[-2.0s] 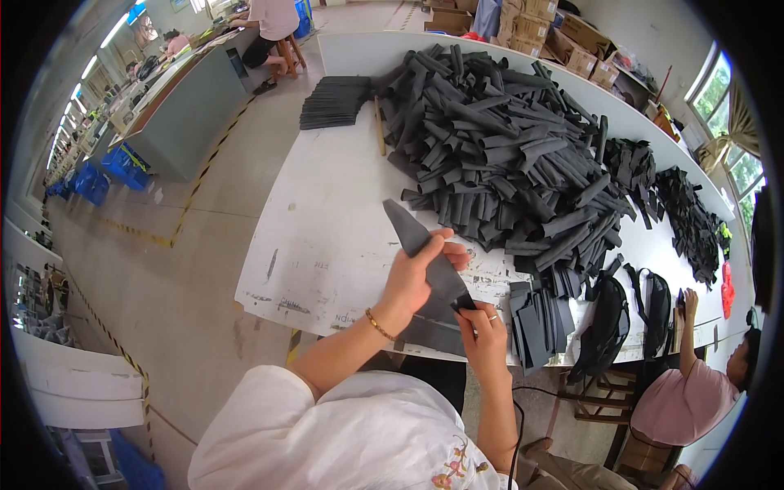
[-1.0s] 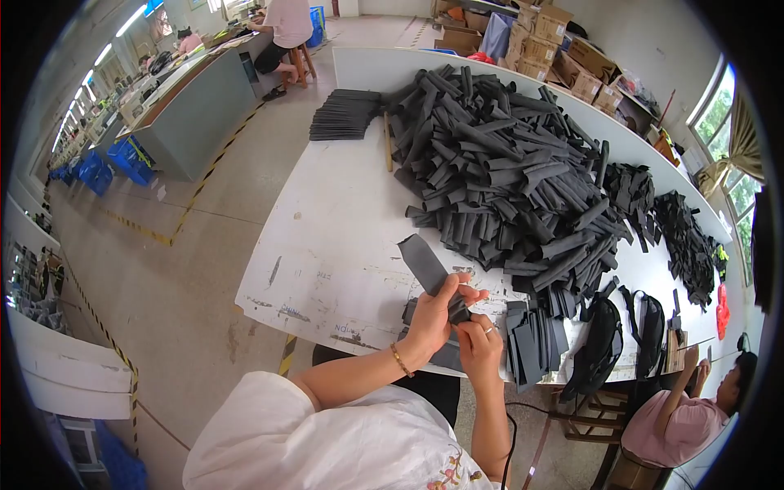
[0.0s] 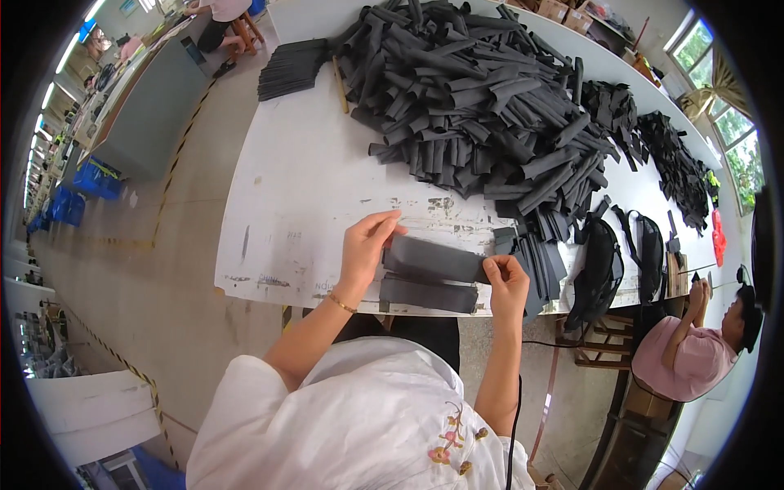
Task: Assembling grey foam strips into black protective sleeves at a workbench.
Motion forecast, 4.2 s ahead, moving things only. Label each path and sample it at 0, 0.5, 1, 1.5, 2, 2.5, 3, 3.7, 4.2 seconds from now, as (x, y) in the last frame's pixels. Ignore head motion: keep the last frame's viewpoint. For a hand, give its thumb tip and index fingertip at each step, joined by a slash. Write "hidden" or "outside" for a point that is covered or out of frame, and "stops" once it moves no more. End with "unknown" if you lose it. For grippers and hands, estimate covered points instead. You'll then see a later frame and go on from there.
black fabric sleeve: hidden hidden hidden (425, 166) (435, 199) (432, 206) (433, 211) (435, 215) (420, 201)
grey foam strip: hidden hidden (506, 269) (500, 264) (471, 267) (475, 249) (471, 248) (470, 248) (466, 253)
left hand: (394, 221)/(400, 215) (400, 159)/(401, 158) (426, 108)/(423, 110) (429, 155)/(425, 159) (437, 201)/(440, 200) (438, 207)/(443, 208) (439, 212)/(445, 213) (440, 217)/(445, 218) (456, 232)/(454, 212)
right hand: (486, 260)/(486, 265) (508, 280)/(519, 273) (506, 291)/(510, 287) (489, 273)/(504, 267) (464, 277)/(476, 255) (481, 263)/(485, 243) (479, 264)/(483, 245) (479, 263)/(483, 244) (456, 261)/(472, 242)

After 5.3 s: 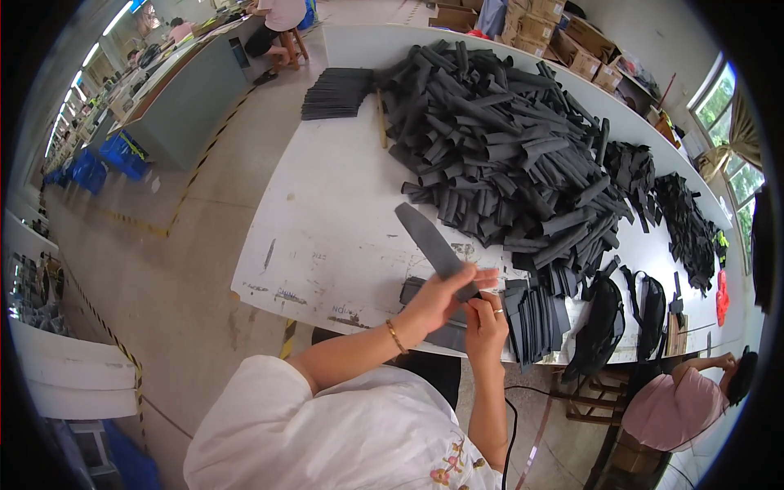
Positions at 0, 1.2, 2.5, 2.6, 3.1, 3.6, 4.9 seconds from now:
black fabric sleeve: (437, 250) (431, 258) (442, 334) (442, 335) (442, 328) stops
left hand: (464, 258)/(474, 264) (457, 260)/(475, 261) (416, 323)/(416, 318) (426, 325)/(431, 319) (442, 310)/(450, 287) (438, 306)/(449, 285) (545, 243)/(540, 240)
right hand: (468, 304)/(472, 303) (468, 304)/(473, 302) (469, 340)/(477, 339) (474, 339)/(483, 333) (443, 318)/(463, 292) (482, 320)/(494, 296) (533, 326)/(546, 320)

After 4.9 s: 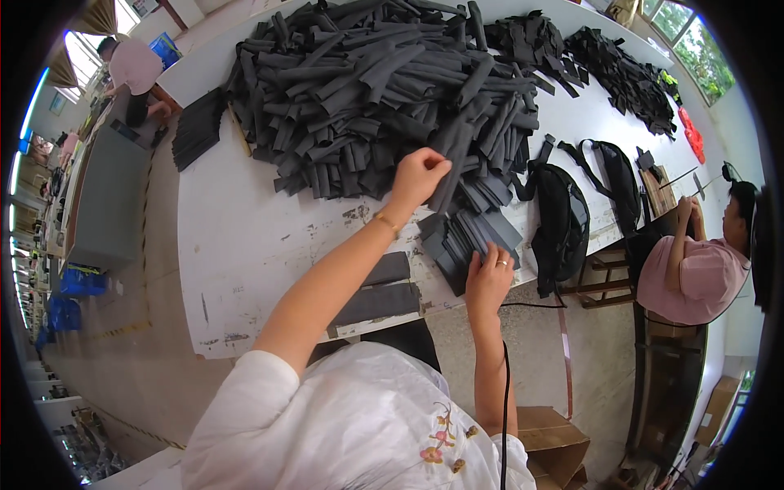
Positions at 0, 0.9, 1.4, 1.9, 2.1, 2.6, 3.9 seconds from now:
black fabric sleeve: (448, 175) (332, 233) (330, 228) (328, 228) (330, 229) (323, 235) (296, 251)
grey foam strip: (480, 245) (435, 237) (388, 270) (382, 273) (378, 270) (378, 258) hidden
left hand: (445, 164)/(440, 163) (338, 222)/(345, 223) (338, 223)/(341, 221) (337, 223)/(341, 220) (340, 224)/(342, 220) (340, 234)/(335, 220) (312, 238)/(336, 226)
right hand: (479, 255)/(491, 243) (440, 263)/(444, 232) (395, 287)/(401, 254) (390, 292)/(391, 275) (391, 284)/(387, 264) (400, 269)/(383, 255) (369, 281)/(370, 278)

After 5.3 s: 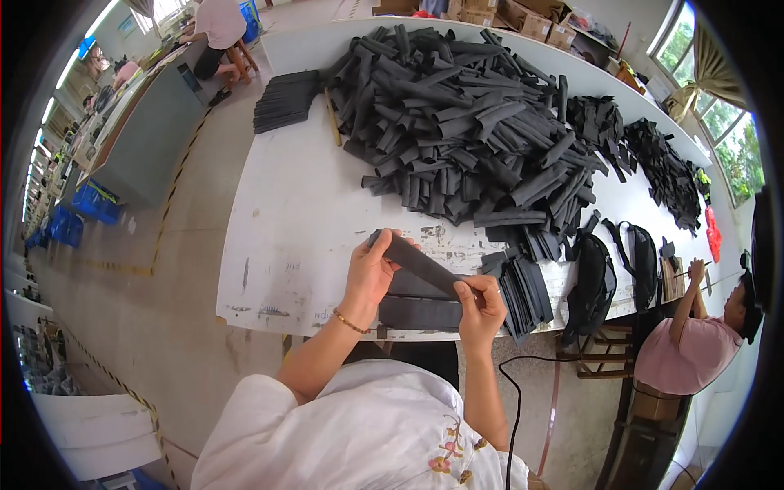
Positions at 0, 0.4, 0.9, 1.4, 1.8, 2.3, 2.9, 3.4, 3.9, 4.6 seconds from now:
black fabric sleeve: (420, 265) (426, 266) (422, 267) (425, 272) (428, 283) stops
black fabric sleeve: (510, 218) (510, 218) (510, 218) (510, 218) (510, 218) (510, 218) (494, 238) (411, 209) (410, 226) (412, 227)
grey foam strip: hidden hidden hidden hidden hidden hidden (528, 272) (478, 278) (455, 286) (457, 284)
left hand: (383, 229)/(397, 231) (383, 242)/(375, 236) (375, 237)/(371, 214) (381, 248)/(386, 246) (390, 275)/(389, 268) (457, 219)/(456, 216) (491, 228)/(487, 229) (409, 212)/(410, 204) (416, 225)/(414, 224) (420, 226)/(417, 223)
right hand: (459, 282)/(463, 283) (469, 283)/(471, 283) (466, 285)/(466, 287) (468, 283)/(471, 280) (468, 286)/(476, 281) (522, 293)/(532, 288) (529, 291)/(531, 291) (471, 291)/(488, 282) (446, 302)/(464, 293) (453, 299)/(466, 281)

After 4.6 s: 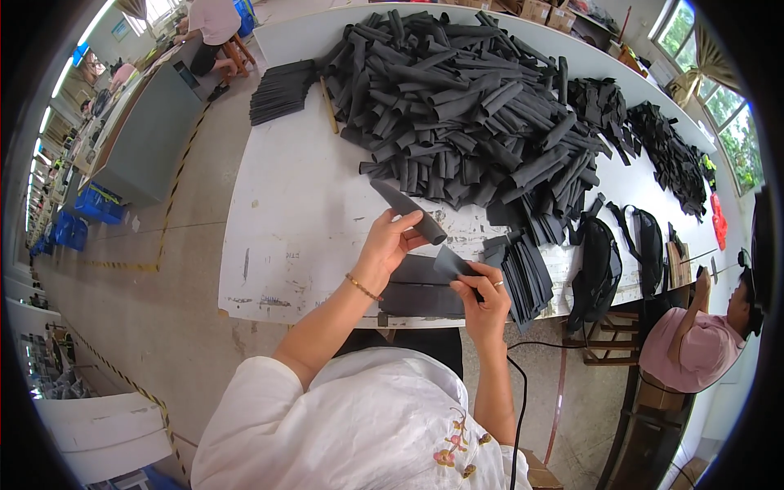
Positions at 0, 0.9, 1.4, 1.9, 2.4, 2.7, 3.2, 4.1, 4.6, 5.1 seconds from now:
black fabric sleeve: (409, 212) (404, 213) (391, 212) (389, 217) (388, 217) (396, 214) (392, 228) (402, 238) (427, 285) (424, 301)
grey foam strip: (457, 269) (456, 260) (433, 267) (454, 271) (440, 273) hidden hidden hidden hidden hidden
left hand: (417, 211)/(415, 208) (426, 226)/(412, 209) (432, 229)/(446, 229) (408, 211)/(424, 210) (424, 228)/(440, 228) (410, 209)/(430, 204) (419, 234)/(438, 232) (374, 211)/(394, 206) (385, 271)/(387, 263) (389, 187)/(388, 184)
right hand: (453, 285)/(465, 266) (449, 267)/(460, 245) (425, 271)/(435, 252) (437, 275)/(442, 273) (429, 270)/(435, 267) (438, 277)/(445, 276) (435, 278)/(442, 278) (449, 257)/(451, 258) (465, 287)/(466, 288) (523, 280)/(534, 272)

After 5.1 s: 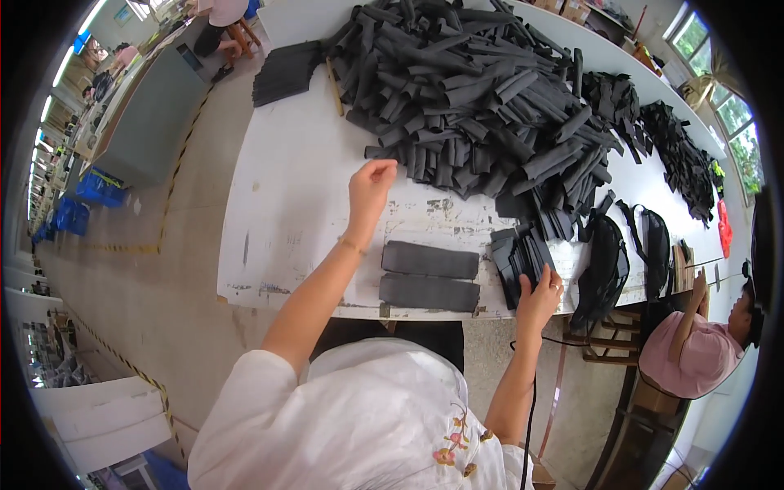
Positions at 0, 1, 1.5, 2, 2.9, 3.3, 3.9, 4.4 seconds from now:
black fabric sleeve: hidden (476, 102) (470, 159) (424, 187) (429, 197) (425, 200) (408, 202) (402, 208)
grey foam strip: hidden (527, 260) (517, 266) (478, 258) (466, 249) (475, 247) (462, 277) (458, 269)
left hand: (397, 173)/(396, 170) (469, 98)/(462, 93) (472, 164)/(474, 167) (436, 189)/(437, 185) (442, 206)/(440, 195) (446, 215)/(439, 190) (448, 219)/(462, 218) (447, 222)/(461, 223)
right hand: (530, 275)/(542, 268) (522, 275)/(529, 270) (508, 266)/(530, 251) (469, 276)/(486, 244) (475, 265)/(479, 241) (482, 260)/(485, 236) (451, 274)/(466, 260) (448, 264)/(453, 259)

